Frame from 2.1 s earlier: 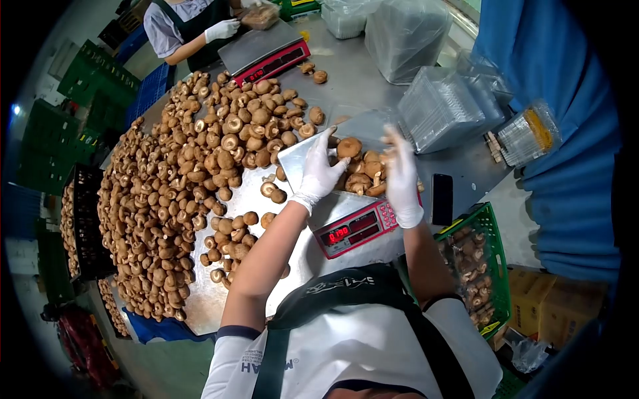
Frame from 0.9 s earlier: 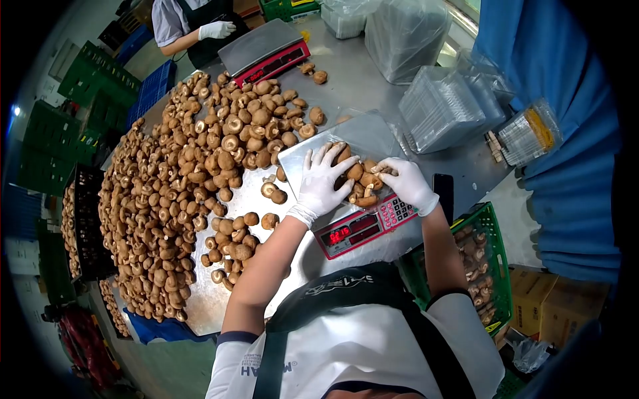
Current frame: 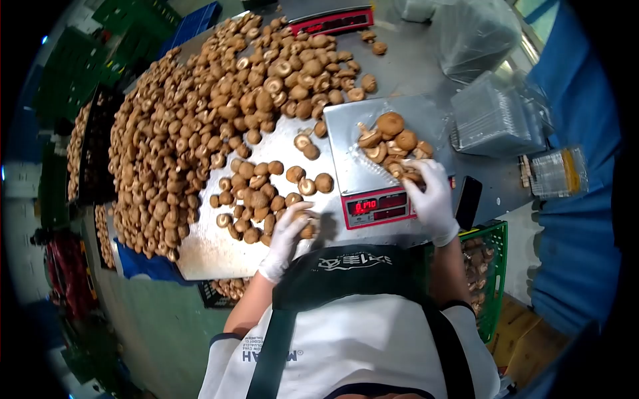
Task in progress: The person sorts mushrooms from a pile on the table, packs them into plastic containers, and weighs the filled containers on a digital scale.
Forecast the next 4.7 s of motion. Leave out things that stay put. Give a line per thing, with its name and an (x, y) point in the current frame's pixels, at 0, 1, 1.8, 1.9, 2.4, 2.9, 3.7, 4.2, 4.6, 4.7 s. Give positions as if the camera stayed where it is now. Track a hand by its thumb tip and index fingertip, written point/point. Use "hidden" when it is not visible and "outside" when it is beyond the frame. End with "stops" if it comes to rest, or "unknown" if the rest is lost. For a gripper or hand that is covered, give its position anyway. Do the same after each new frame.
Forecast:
large brown shiitake mushroom: hidden hidden (259, 225) (258, 227) (245, 221) (249, 230) (391, 150) stops
brown shiitake mushroom: (411, 177) (295, 201) (276, 212) (278, 209) (291, 196) hidden hidden hidden hidden hidden
left hand: (305, 216)/(312, 205) (251, 226)/(244, 211) (254, 233)/(246, 222) (253, 234)/(244, 224) (238, 227)/(238, 212) (244, 231)/(258, 224) (217, 237)/(219, 228) (269, 254)/(233, 230) (247, 226)/(207, 209) (237, 216)/(206, 202)
right hand: (408, 179)/(408, 166) (300, 207)/(296, 193) (281, 217)/(274, 200) (284, 215)/(278, 196) (299, 208)/(296, 181) (247, 241)/(236, 216) (410, 169)/(416, 152) (304, 233)/(311, 200) (297, 180)/(317, 150) (290, 166)/(310, 141)

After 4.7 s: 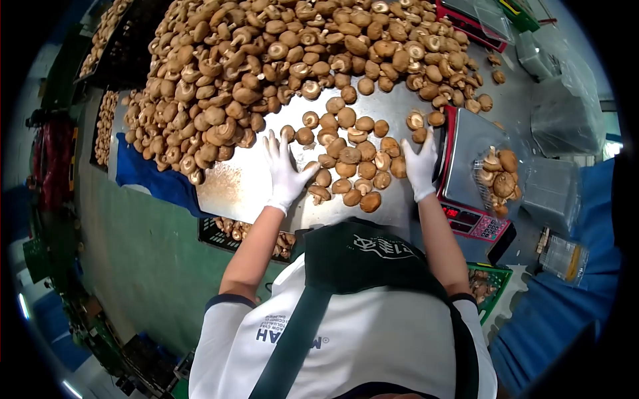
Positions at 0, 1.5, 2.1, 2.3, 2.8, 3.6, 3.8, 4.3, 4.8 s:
large brown shiitake mushroom: (504, 185) (504, 185) (504, 185) (504, 185) (504, 185) (528, 201) (513, 219) (420, 222) (425, 174)
brown shiitake mushroom: hidden (330, 154) (355, 180) (361, 188) (370, 198) hidden hidden hidden hidden
brown shiitake mushroom: hidden (384, 162) (381, 176) (387, 181) (408, 200) hidden hidden hidden hidden
left hand: (317, 165)/(285, 132) (313, 153)/(340, 148) (342, 174)/(366, 177) (349, 180)/(372, 183) (367, 201)/(367, 185) (403, 211)/(408, 187) (421, 221)/(433, 198) (401, 193)/(399, 182) (377, 214)/(375, 202)
right hand: (402, 140)/(429, 126) (397, 163)/(374, 149) (396, 167)/(369, 160) (402, 175)/(376, 167) (403, 206)/(413, 183) (534, 208)/(541, 194) (525, 230)/(522, 213) (425, 231)/(425, 212) (407, 206)/(406, 193)

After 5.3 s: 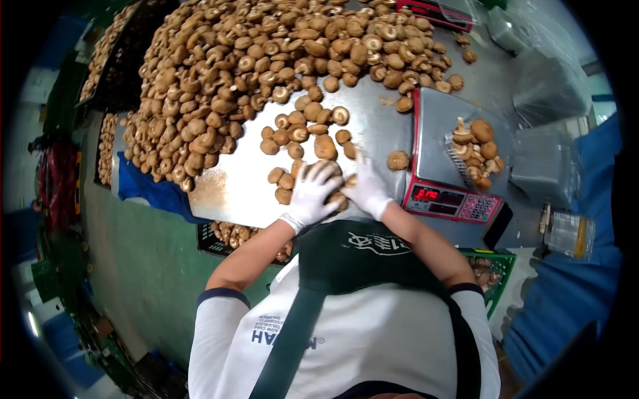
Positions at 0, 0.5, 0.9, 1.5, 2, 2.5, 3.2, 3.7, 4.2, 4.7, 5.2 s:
large brown shiitake mushroom: (398, 161) (398, 161) (398, 161) (398, 161) (398, 161) (398, 161) (398, 161) (423, 161) (456, 163) (485, 163) (485, 163)
brown shiitake mushroom: hidden hidden hidden (431, 125) (438, 150) (351, 178) stops
brown shiitake mushroom: hidden hidden hidden (464, 173) (477, 177) stops
left hand: (340, 197)/(340, 179) (345, 186)/(347, 165) (465, 155)/(470, 132) (468, 129)/(468, 111) (482, 151)/(486, 140) (469, 157)/(470, 152) (247, 226)/(235, 215) (309, 201)/(303, 182) (355, 197)/(355, 179) (358, 199)/(358, 182) (358, 200)/(359, 183)
right hand: (344, 189)/(358, 148) (408, 192)/(411, 172) (512, 205)/(513, 193) (478, 178)/(491, 162) (493, 186)/(509, 175) (492, 198)/(508, 184) (392, 209)/(390, 205) (393, 164)/(393, 161) (478, 169)/(472, 147) (511, 183)/(514, 165) (520, 196)/(524, 181)

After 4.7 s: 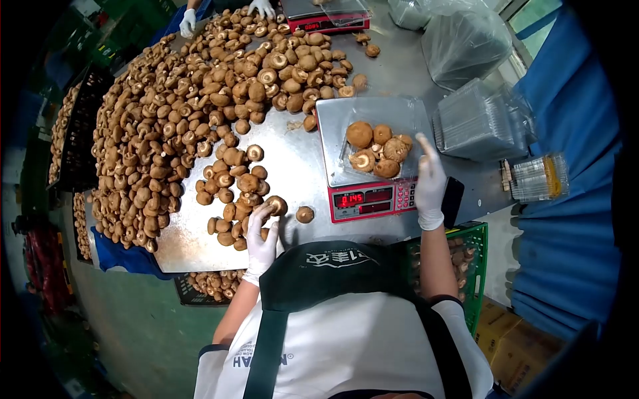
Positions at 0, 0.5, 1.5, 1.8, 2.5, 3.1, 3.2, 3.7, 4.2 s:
brown shiitake mushroom: hidden hidden hidden hidden (219, 239) (209, 234) (210, 239) (195, 256) hidden
brown shiitake mushroom: hidden hidden hidden hidden (228, 229) (226, 211) (230, 209) (247, 195) (237, 198)
left hand: (276, 223)/(271, 209) (278, 224)/(274, 209) (220, 239)/(204, 225) (202, 237)/(188, 222) (220, 245)/(212, 233) (203, 234)/(207, 226) (205, 240)/(208, 231) (200, 261)/(195, 248) (227, 219)/(234, 211)
right hand: (423, 157)/(420, 138) (437, 166)/(437, 149) (249, 208)/(237, 194) (260, 204)/(253, 188) (232, 232)/(226, 223) (228, 210)/(229, 204) (232, 208)/(233, 203) (252, 192)/(246, 192) (239, 202)/(237, 203)

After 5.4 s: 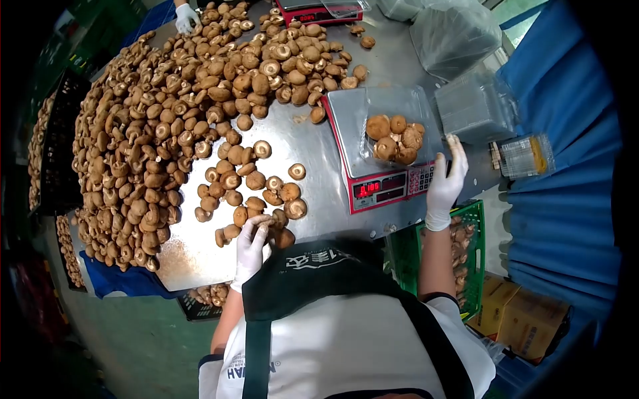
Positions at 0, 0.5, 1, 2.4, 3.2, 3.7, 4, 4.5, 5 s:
clear plastic clamshell container: (394, 138) (394, 138) (394, 138) (392, 138) (394, 144) (407, 140) (401, 138) (406, 137) (399, 136)
left hand: (265, 225)/(268, 218) (290, 222)/(291, 214) (285, 229)/(286, 221) (359, 148)/(360, 149) (364, 170)/(360, 165) (363, 155)/(356, 143) (399, 162)/(399, 141) (387, 143)/(380, 116) (340, 64)/(345, 66)
right hand: (441, 156)/(449, 139) (432, 165)/(435, 148) (398, 146)/(399, 124) (419, 166)/(427, 148) (423, 164)/(421, 158) (444, 157)/(443, 152) (418, 156)/(419, 148) (444, 153)/(442, 147) (453, 159)/(444, 151)

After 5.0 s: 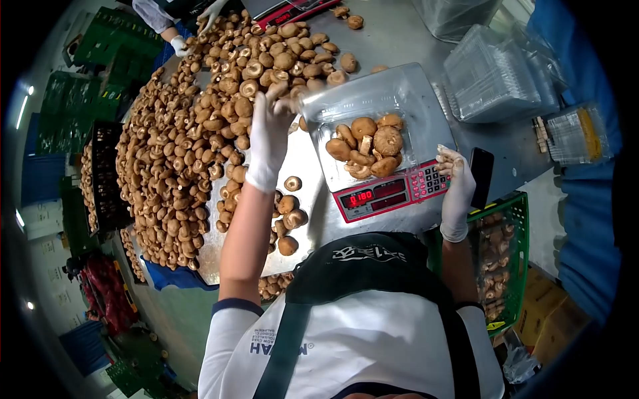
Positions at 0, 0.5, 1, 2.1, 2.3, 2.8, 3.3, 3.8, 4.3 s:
clear plastic clamshell container: (364, 144) (363, 150) (362, 150) (497, 240) hidden hidden hidden hidden hidden
clear plastic clamshell container: hidden hidden hidden hidden hidden (494, 68) (508, 52) (341, 157) (317, 162)
brown shiitake mushroom: hidden hidden hidden hidden hidden (258, 165) (258, 165) (232, 175) (201, 234)
left hand: (259, 93)/(283, 82) (331, 193)/(328, 178) (300, 176)/(298, 163) (300, 268)/(303, 268) (316, 280)/(321, 279) (321, 289)/(327, 286) (230, 244)/(229, 238) (216, 183)/(220, 175) (187, 226)/(191, 223)
right hand: (452, 160)/(441, 149) (412, 163)/(411, 151) (432, 183)/(423, 175) (514, 255)/(527, 262) (543, 152)/(551, 138) (496, 64)/(501, 66) (540, 58)/(540, 56) (352, 199)/(337, 180) (249, 202)/(252, 196)

